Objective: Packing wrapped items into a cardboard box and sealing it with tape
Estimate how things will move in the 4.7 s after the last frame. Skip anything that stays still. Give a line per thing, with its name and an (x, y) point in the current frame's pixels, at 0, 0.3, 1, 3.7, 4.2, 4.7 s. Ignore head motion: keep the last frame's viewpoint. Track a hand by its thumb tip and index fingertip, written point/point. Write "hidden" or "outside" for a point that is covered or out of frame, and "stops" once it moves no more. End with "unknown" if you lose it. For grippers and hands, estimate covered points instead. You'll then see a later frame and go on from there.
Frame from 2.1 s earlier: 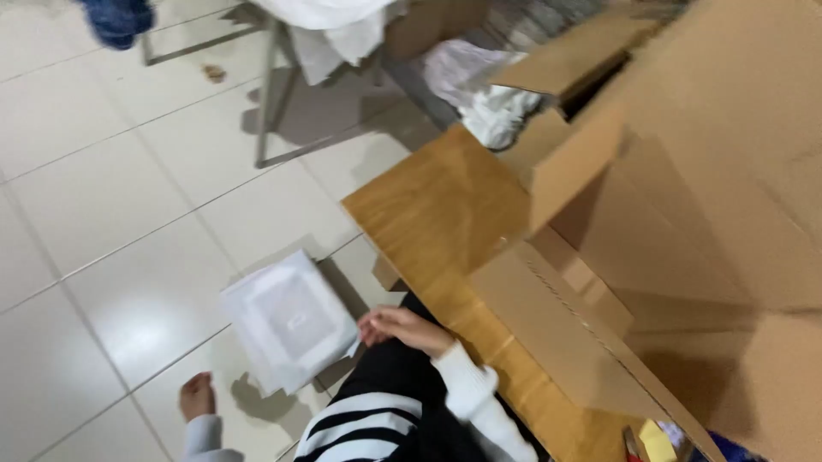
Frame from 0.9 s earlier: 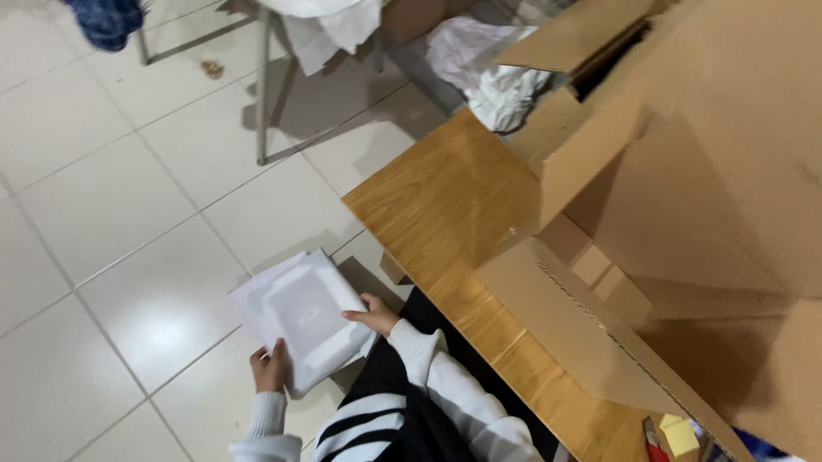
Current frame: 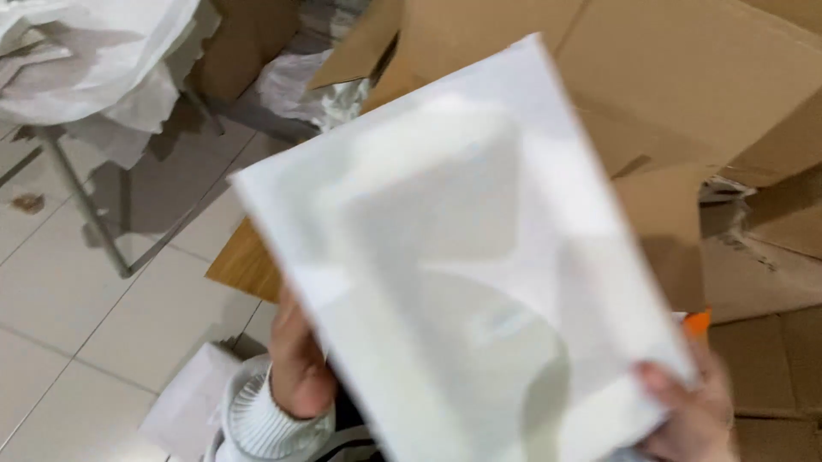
white paper-wrapped flat package: (462, 263) (693, 148) (497, 190) (451, 241) stops
white paper-wrapped flat package: (190, 400) (190, 400) (190, 400) (190, 400) (190, 400) (231, 389)
open brown cardboard box: (649, 237) (480, 227) (496, 236) stops
left hand: (315, 380)/(344, 288) (435, 289)/(430, 257) (408, 289)/(409, 293) (225, 325)/(186, 314) unknown
right hand: (645, 373)/(660, 321) outside (556, 173)/(531, 153) (517, 211)/(494, 179) (558, 400)/(542, 370) (542, 391)/(529, 370)

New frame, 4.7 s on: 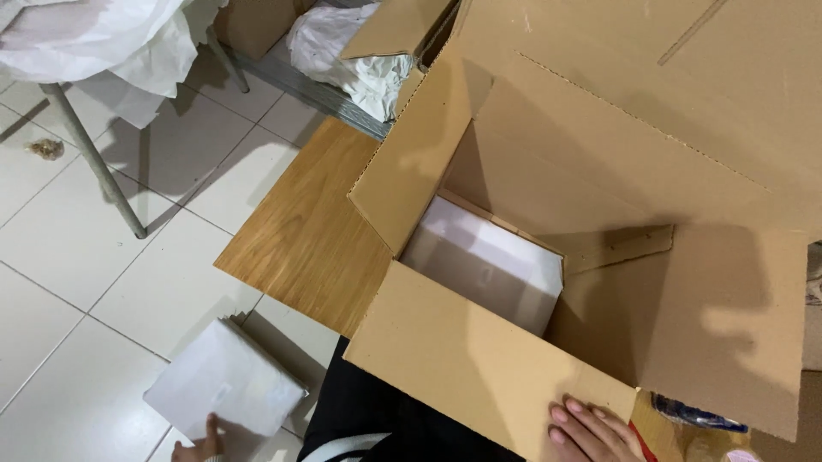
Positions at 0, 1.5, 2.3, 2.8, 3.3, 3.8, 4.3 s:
white paper-wrapped flat package: (225, 389) (83, 423) (562, 354) (643, 259) (686, 209) (551, 221) (521, 190)
open brown cardboard box: (546, 269) (546, 269) (546, 269) (505, 269) (498, 259) (509, 269) (511, 268)
left hand: (213, 410)/(174, 446) (50, 414)/(48, 352) (443, 390)/(392, 410) (437, 387)/(459, 314) (479, 319)/(451, 286) (470, 327)/(441, 293) (466, 326)/(430, 295)
right hand: (562, 453)/(551, 426) outside/(544, 441) (628, 447)/(636, 373) unknown

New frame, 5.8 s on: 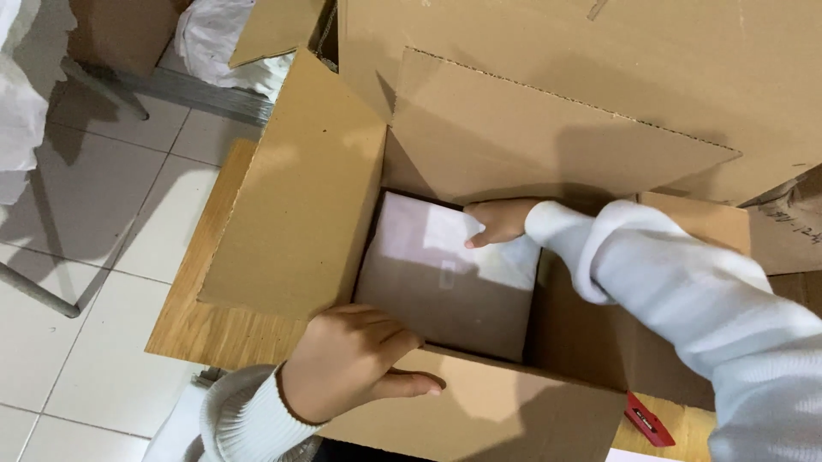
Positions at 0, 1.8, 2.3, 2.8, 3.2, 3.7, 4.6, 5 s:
white paper-wrapped flat package: (180, 430) (180, 430) (180, 430) outside outside outside outside (596, 430)
open brown cardboard box: (475, 269) (513, 314) stops
left hand: (444, 389)/(390, 356) (150, 426)/(140, 425) unknown
right hand: (467, 244)/(471, 221) (573, 388)/(531, 329) outside/(535, 417) outside/(536, 409) (561, 449)/(537, 394) (578, 429)/(554, 382) outside/(511, 426) (667, 441)/(676, 391)

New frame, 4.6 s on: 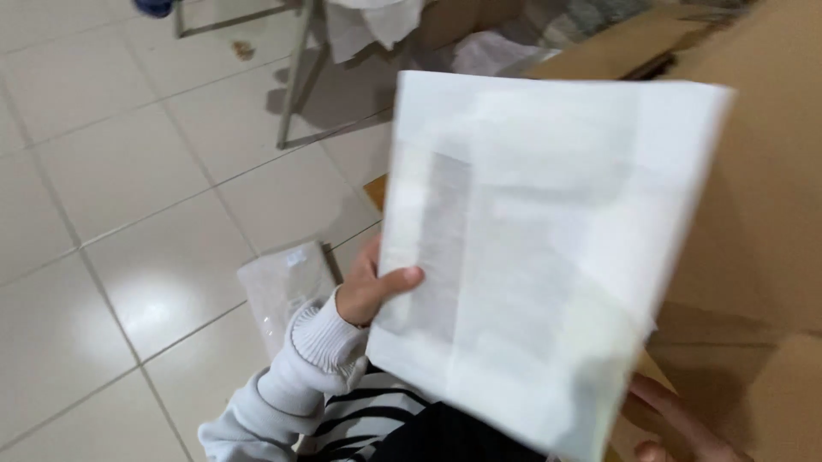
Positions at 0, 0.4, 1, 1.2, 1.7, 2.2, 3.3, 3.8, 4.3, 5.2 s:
white paper-wrapped flat package: (533, 250) (744, 382) outside outside (807, 328) (736, 265) (656, 283) (599, 296) (615, 291) (580, 308)
open brown cardboard box: (719, 334) (719, 334) (668, 308) (633, 295) (640, 290) (641, 292) (634, 285) (632, 286) (633, 287) (623, 293)
left hand: (419, 275)/(425, 235) (634, 367)/(651, 315) (597, 350)/(606, 283) (560, 381)/(591, 302) (586, 383)/(579, 327) (594, 376)/(585, 322) (595, 361)/(583, 326) (597, 360)/(583, 325) (600, 361)/(587, 326) (586, 371)/(575, 326)
right hand: (649, 437)/(637, 372) outside outside outside (780, 429)/(812, 435) (750, 305)/(727, 292) (662, 295)/(627, 276) (609, 290)/(595, 261) (593, 280)/(605, 272) (598, 323)/(610, 281)

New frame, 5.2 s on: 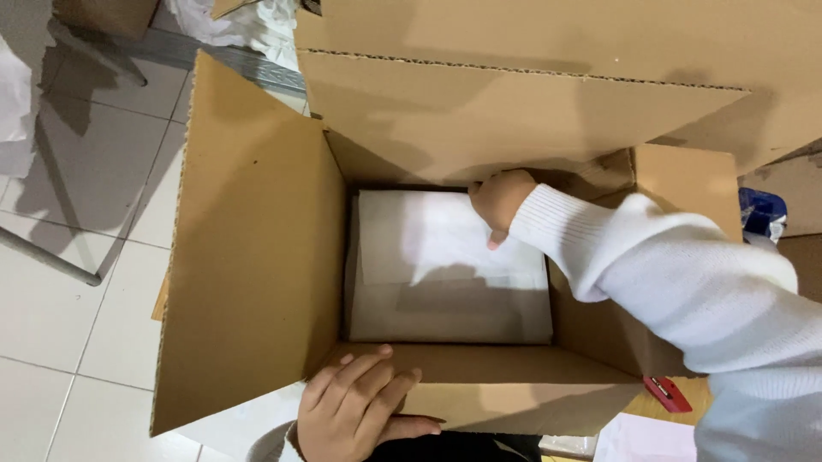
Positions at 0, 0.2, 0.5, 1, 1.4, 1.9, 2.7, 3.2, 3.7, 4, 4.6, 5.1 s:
white paper-wrapped flat package: (450, 267) (450, 267) (452, 268) (448, 273) (446, 272) (437, 271) (418, 290) stops
white paper-wrapped package with two labels: (231, 430) (231, 430) (231, 430) (231, 430) (231, 430) (231, 430) (231, 430) (213, 437) (206, 438) (203, 439) (187, 457) outside
open brown cardboard box: (462, 250) (465, 251) (466, 257) (467, 261) (464, 257) (467, 256) (447, 305) stops
left hand: (446, 430)/(411, 375) (449, 427)/(412, 374) (451, 430)/(411, 372) (447, 442)/(409, 375) (440, 437)/(407, 373) (443, 436)/(407, 372) (221, 442)/outside (262, 430)/(242, 460) (268, 424)/outside (268, 423)/(247, 460) (259, 430)/outside (260, 427)/outside
right hand: (488, 247)/(476, 185) (470, 234)/(476, 186) (466, 232)/(501, 211) (470, 240)/(503, 198) (472, 233)/(504, 182) (494, 241)/(499, 202) (461, 233)/(484, 218) (464, 227)/(453, 193) stops

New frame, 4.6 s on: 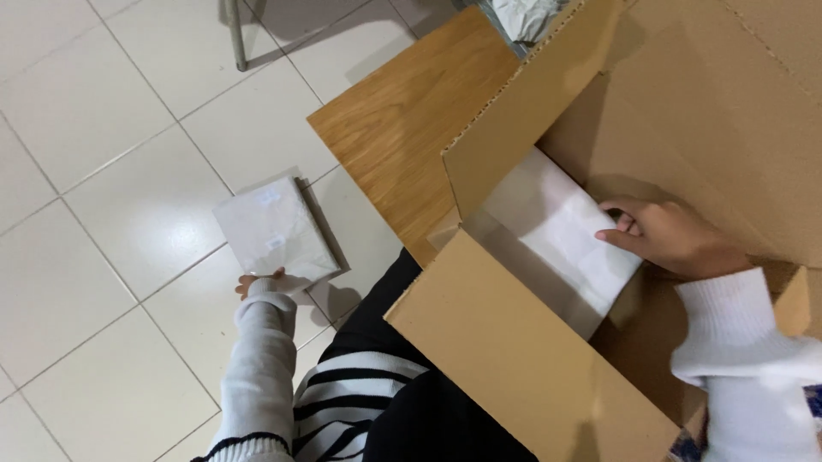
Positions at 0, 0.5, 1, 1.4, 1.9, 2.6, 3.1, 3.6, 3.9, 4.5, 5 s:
white paper-wrapped package with two labels: (275, 235) (269, 240) (272, 245) (275, 240) (200, 270) (248, 335) (555, 329) (592, 352) (594, 350) (737, 341) outside
open brown cardboard box: (591, 257) (591, 257) (591, 257) (591, 257) (591, 257) (591, 257) (591, 257) (591, 257) (591, 257) (615, 272) (591, 258)
left hand: (283, 269)/(249, 281) (283, 268)/(247, 282) (284, 265)/(255, 275) (278, 247)/(273, 249) (209, 252)/(217, 251) (177, 297)/(207, 277) (385, 299)/(410, 285) (487, 322)/(521, 293) (493, 339)/(522, 281) (494, 319)/(508, 282) (488, 323)/(510, 299)
right hand: (601, 235)/(605, 211) (606, 232)/(612, 206) (611, 237)/(615, 214) (612, 233)/(615, 210) (615, 230)/(616, 209) (664, 212)/(668, 180) outside outside/(612, 459) (589, 458)/(585, 446) outside outside

